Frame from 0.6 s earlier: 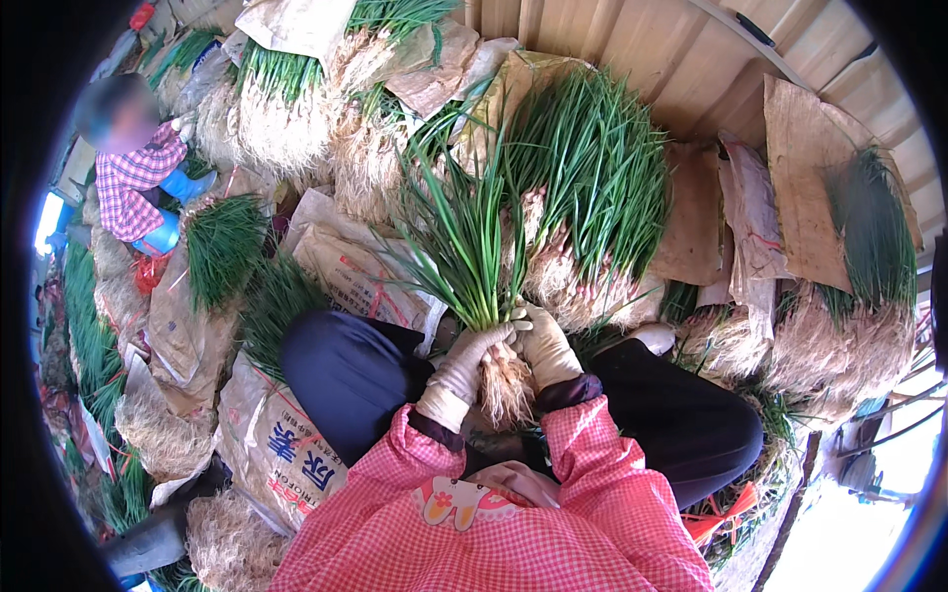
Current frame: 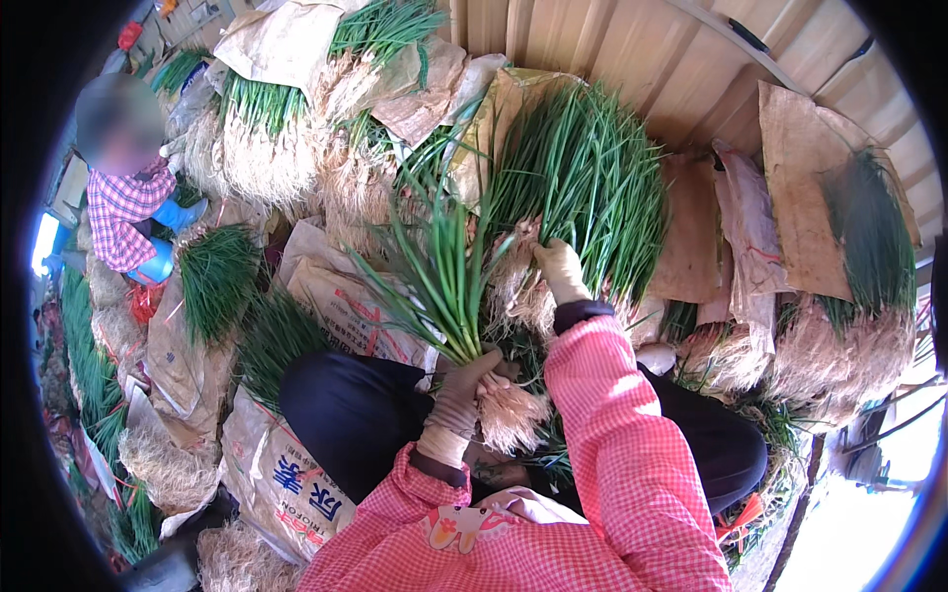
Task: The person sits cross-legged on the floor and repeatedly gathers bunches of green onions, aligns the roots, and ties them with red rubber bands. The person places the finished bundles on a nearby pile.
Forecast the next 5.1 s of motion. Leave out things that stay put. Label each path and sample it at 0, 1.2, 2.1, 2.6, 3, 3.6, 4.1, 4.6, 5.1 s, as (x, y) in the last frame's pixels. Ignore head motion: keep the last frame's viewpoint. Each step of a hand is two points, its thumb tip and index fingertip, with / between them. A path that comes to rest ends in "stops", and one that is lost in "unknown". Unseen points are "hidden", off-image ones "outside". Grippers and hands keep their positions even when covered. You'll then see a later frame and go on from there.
bunch of green onions: (459, 329) (478, 333) (452, 322) (431, 328) (450, 324) (476, 336) (484, 328) (495, 334) (494, 338)
left hand: (495, 352)/(497, 353) (508, 370)/(511, 373) (496, 359)/(488, 360) (478, 357)/(479, 342) (496, 356)/(494, 358) (506, 374)/(509, 367) (518, 364)/(525, 342) (510, 363)/(518, 364) (513, 366)/(520, 371)
right hand: (533, 245)/(548, 252) (535, 320)/(527, 323) (490, 346)/(489, 341) (496, 344)/(508, 346) (505, 335)/(506, 345) (572, 300)/(598, 298) (596, 320)/(596, 314) (547, 341)/(550, 329) (541, 319)/(534, 323)

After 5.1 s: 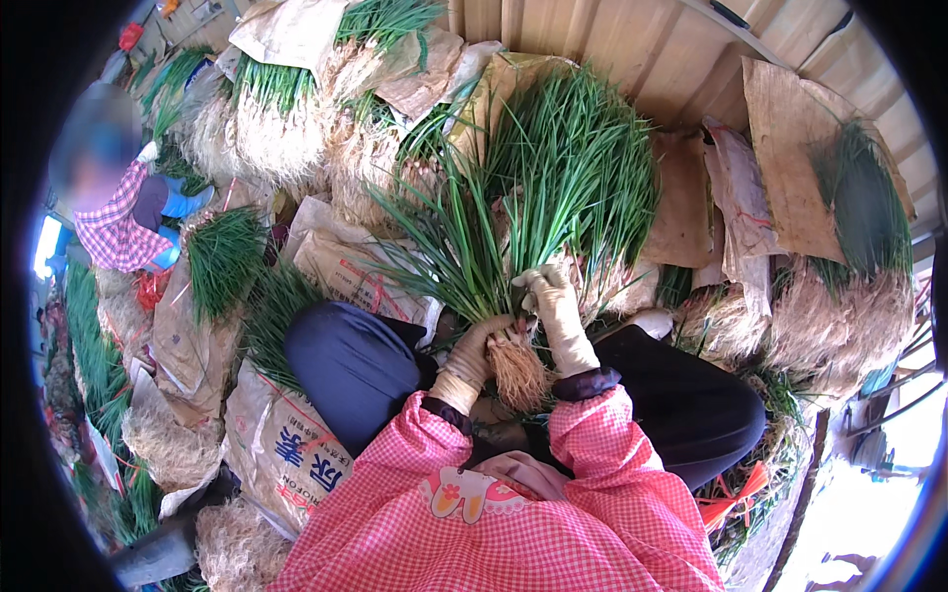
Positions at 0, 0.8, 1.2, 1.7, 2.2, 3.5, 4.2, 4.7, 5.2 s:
right hand: (534, 271)/(529, 276) (516, 249)/(534, 247) (567, 230)/(561, 231) (572, 304)/(571, 302) (524, 312)/(514, 309) (553, 281)/(544, 280) (567, 227)/(557, 227) (506, 360)/(497, 369) (504, 300)/(512, 292)

